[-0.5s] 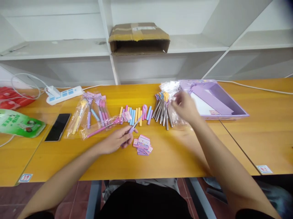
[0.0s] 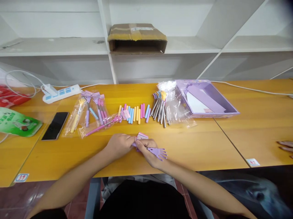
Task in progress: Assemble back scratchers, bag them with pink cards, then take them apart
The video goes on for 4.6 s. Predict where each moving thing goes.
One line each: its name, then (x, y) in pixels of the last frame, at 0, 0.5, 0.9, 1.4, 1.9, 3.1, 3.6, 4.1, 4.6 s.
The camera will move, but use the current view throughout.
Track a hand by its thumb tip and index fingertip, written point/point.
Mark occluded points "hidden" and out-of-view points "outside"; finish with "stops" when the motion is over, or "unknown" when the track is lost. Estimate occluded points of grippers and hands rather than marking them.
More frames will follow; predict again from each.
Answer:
purple claw with metal shaft: (153, 151) (161, 154) (186, 128) (165, 103) stops
purple handle grip: (129, 132) (125, 138) (124, 127) (123, 114) stops
pink back scratcher: (103, 126) (103, 126) (106, 123) (97, 120) (97, 123) (98, 125) (120, 149) (118, 145) (117, 143)
clear plastic sleeve: (102, 126) (102, 126) (106, 122) (97, 120) (96, 123) (97, 126) (117, 151) (118, 145) (121, 141)
small pink card: (125, 114) (125, 114) (125, 115) (109, 103) (109, 103) (108, 103) (136, 121) (143, 124) (142, 136)
yellow handle grip: (119, 111) (119, 111) (119, 111) (111, 111) hidden (113, 110) stops
left hand: (135, 141)/(130, 144) (125, 134)/(120, 139) (111, 125)/(107, 117) (106, 111)/(103, 107) (116, 111)/(114, 107) (105, 110)/(101, 102) (135, 130)/(134, 120) (135, 137)/(135, 133) (133, 136)/(133, 131)
right hand: (137, 140)/(144, 152) (151, 145)/(161, 158) (175, 123)/(171, 132) (160, 106)/(167, 109) (162, 107)/(162, 106) (164, 113)/(168, 120) (141, 132)/(132, 124) (147, 122)/(148, 126) (140, 137)/(137, 130)

